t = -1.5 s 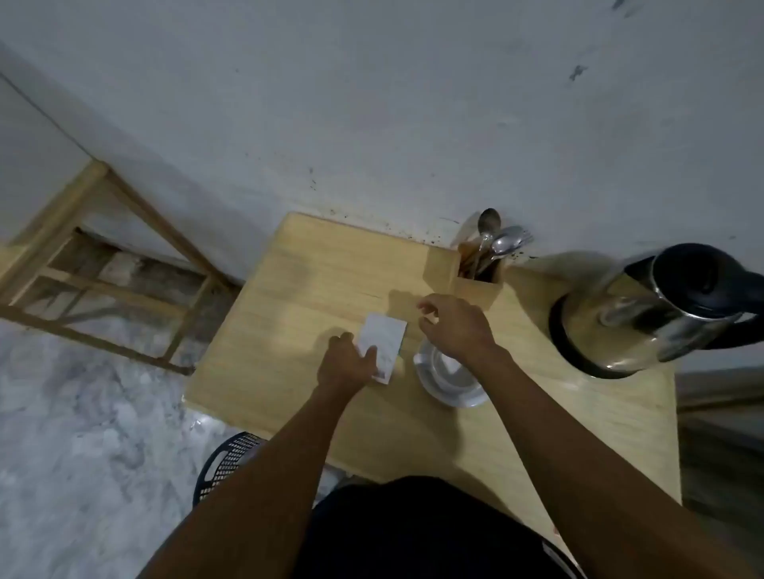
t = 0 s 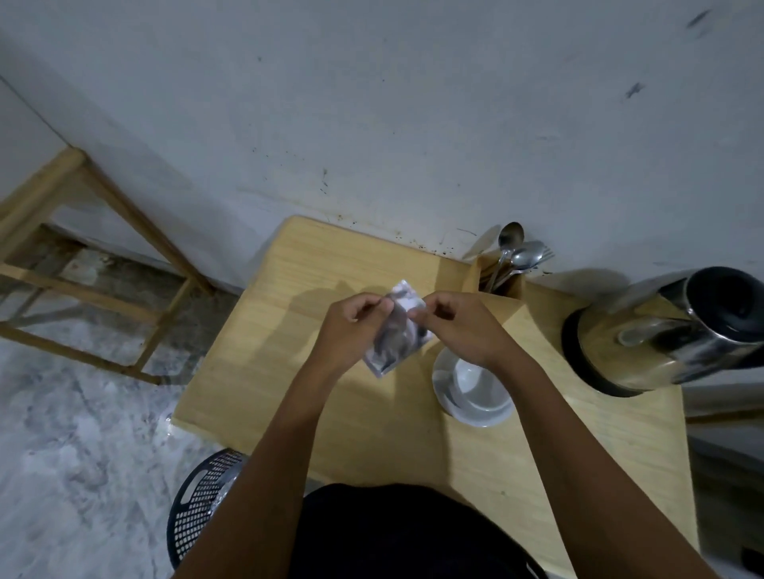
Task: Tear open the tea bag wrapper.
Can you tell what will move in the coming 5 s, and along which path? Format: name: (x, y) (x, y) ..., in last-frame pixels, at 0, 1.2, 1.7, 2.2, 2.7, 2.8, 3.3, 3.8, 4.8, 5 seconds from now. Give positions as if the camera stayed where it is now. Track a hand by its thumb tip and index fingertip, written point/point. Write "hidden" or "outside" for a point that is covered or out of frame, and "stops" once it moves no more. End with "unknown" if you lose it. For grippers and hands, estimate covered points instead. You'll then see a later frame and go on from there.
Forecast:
silver foil tea sachet: (398, 330) (419, 335) (416, 331) (410, 342) (422, 344) (422, 344) (417, 345) (398, 330) (368, 330) (368, 331)
narrow foil wrapper strip: hidden hidden hidden hidden hidden hidden hidden hidden (446, 344) (408, 362)
left hand: (388, 303)/(396, 306) (421, 291)/(429, 303) (419, 283)/(425, 298) (409, 280)/(428, 296) (427, 286)/(440, 302) (423, 286)/(439, 297) (422, 293)/(439, 299) (397, 280)/(415, 296) (359, 288)/(374, 291) (357, 294)/(370, 296)
right hand: (410, 311)/(420, 326) (421, 298)/(425, 281) (426, 288)/(432, 293) (437, 285)/(430, 295) (430, 301)/(433, 298) (433, 299)/(435, 299) (441, 300)/(439, 304) (439, 305)/(437, 323) (463, 327)/(467, 312) (413, 329)/(411, 324)

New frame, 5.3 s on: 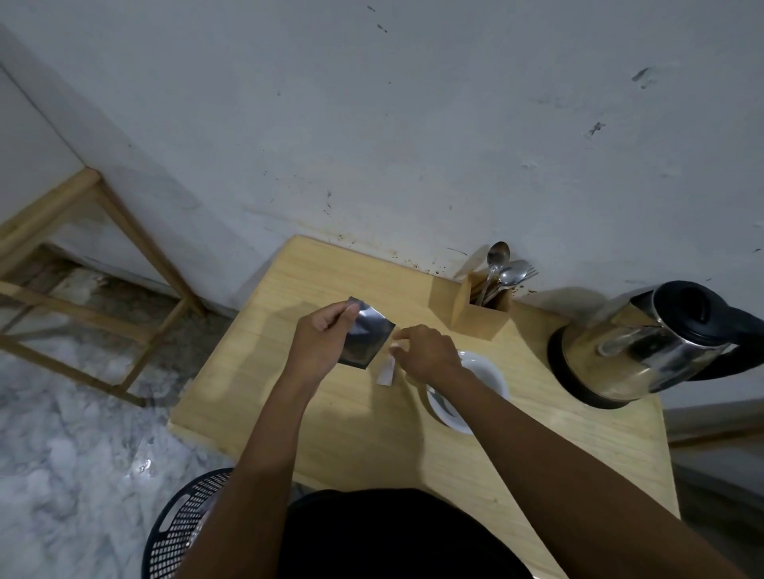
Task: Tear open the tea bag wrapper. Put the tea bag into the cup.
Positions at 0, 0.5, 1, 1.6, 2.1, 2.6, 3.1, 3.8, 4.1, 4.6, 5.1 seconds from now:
silver foil tea sachet: (364, 333) (410, 339) (473, 354) (513, 387) (516, 389) (499, 377) (497, 376) (491, 373) (484, 374) (485, 365) (486, 368)
left hand: (355, 303)/(367, 302) (403, 309)/(417, 309) (470, 340)/(457, 364) (528, 394)/(527, 410) (448, 385)/(444, 371) (443, 381)/(447, 373) (440, 383)/(446, 375) (443, 381)/(446, 365) (454, 375)/(459, 366) (449, 367)/(452, 367) (453, 368)/(453, 366)
right hand: (392, 344)/(393, 336) (429, 346)/(421, 349) (486, 379)/(511, 349) (504, 431)/(512, 412) (526, 422)/(525, 423) (527, 392)/(524, 400) (528, 377)/(514, 375) (516, 370)/(506, 365) (512, 369)/(501, 362) (513, 369)/(510, 357) (515, 369)/(514, 362)

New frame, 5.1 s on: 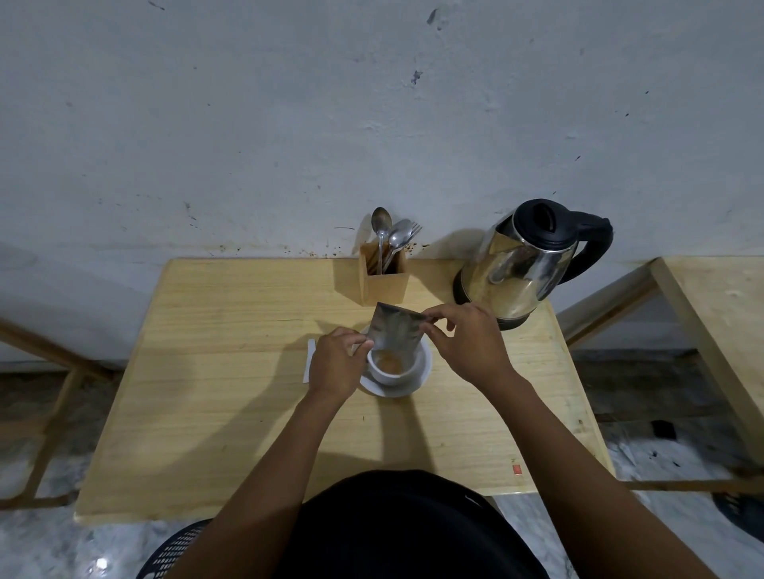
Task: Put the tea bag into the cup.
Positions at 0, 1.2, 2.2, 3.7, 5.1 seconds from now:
silver foil tea sachet: (396, 331) (396, 334) (396, 334) (397, 331) (332, 333)
left hand: (368, 342)/(369, 340) (380, 342)/(376, 331) (381, 334)/(379, 329) (356, 308)/(370, 339) (317, 334)/(323, 344)
right hand: (419, 323)/(417, 317) (421, 329)/(418, 330) (420, 327)/(416, 327) (427, 337)/(424, 324) (385, 329)/(387, 334)

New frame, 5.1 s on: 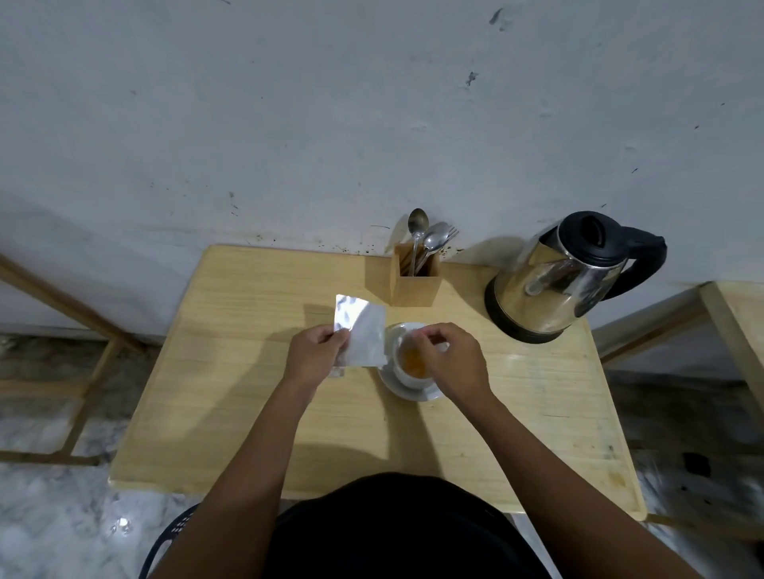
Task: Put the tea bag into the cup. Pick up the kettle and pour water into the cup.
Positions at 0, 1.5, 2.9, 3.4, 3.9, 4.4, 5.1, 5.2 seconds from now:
silver foil tea sachet: (361, 332) (334, 355) stops
steel electric kettle with black handle: (561, 277) (561, 277) (566, 280) (571, 270) (551, 317) (541, 341) (547, 340) (550, 341)
left hand: (346, 331)/(351, 342) (395, 349)/(393, 346) (392, 348)/(397, 357) stops
right hand: (415, 333)/(416, 338) (537, 313)/(533, 311) (624, 224)/(652, 260) (630, 212)/(670, 247) (551, 241)/(614, 260) (496, 288)/(557, 287) (490, 291)/(544, 281) (492, 290)/(549, 281)

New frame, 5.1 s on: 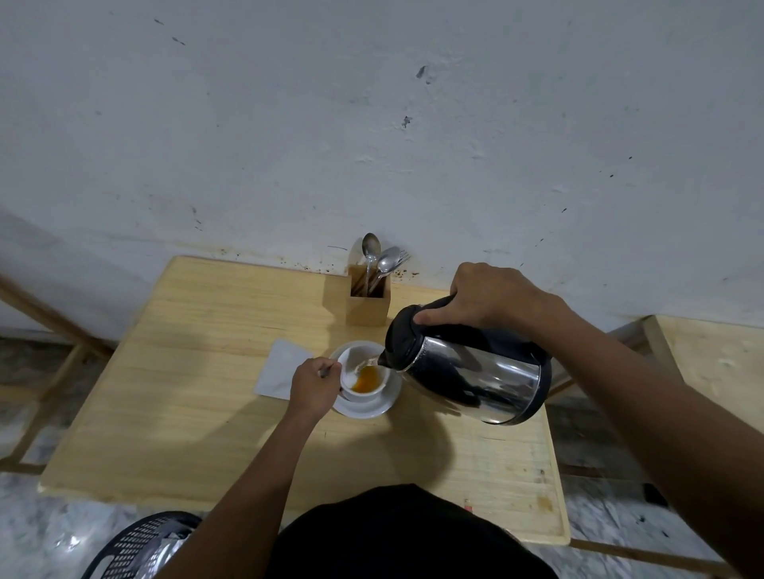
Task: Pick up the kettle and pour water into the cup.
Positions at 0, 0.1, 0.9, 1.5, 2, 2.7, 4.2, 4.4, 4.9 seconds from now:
steel electric kettle with black handle: (467, 363) (469, 364) (473, 366) (470, 364) (471, 364) (473, 365) (488, 304) stops
right hand: (413, 314)/(465, 308) (416, 314)/(469, 307) (421, 316)/(473, 309) (417, 319)/(468, 308) (417, 317)/(468, 308) (424, 317)/(479, 311) (556, 254)/(572, 293) (560, 254)/(571, 292) (570, 265)/(563, 267)

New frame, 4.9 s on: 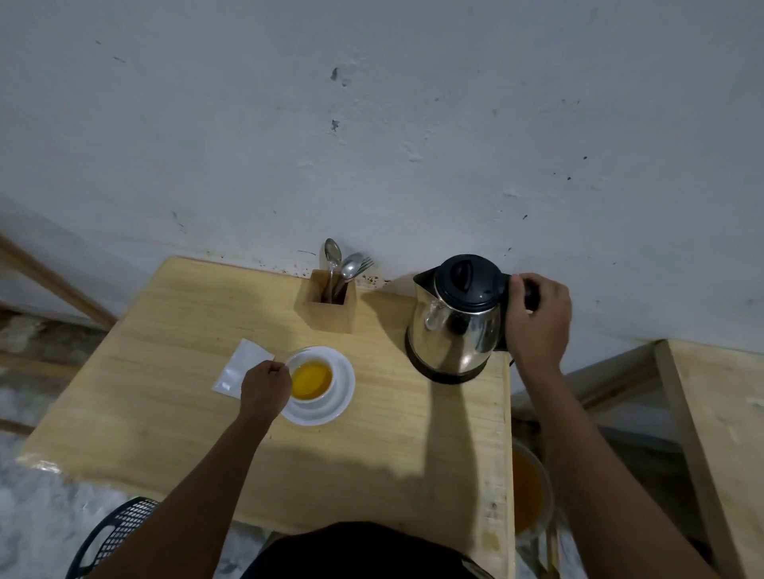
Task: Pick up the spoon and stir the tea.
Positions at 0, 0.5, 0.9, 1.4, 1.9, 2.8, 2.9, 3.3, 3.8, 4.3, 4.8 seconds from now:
metal spoon: (332, 269) (332, 269) (332, 269) (336, 257) (362, 341) (324, 394) (320, 397) (320, 373) (317, 369) (311, 366) (308, 369)
right hand: (521, 277)/(520, 279) (354, 299)/(356, 301) (324, 263)/(340, 264) (328, 248)/(330, 251) (351, 329)/(355, 324) (332, 388)/(338, 391) (323, 387)/(330, 391) (329, 360)/(336, 361) (321, 357)/(328, 358) (316, 359)/(322, 359) (315, 360)/(322, 358)

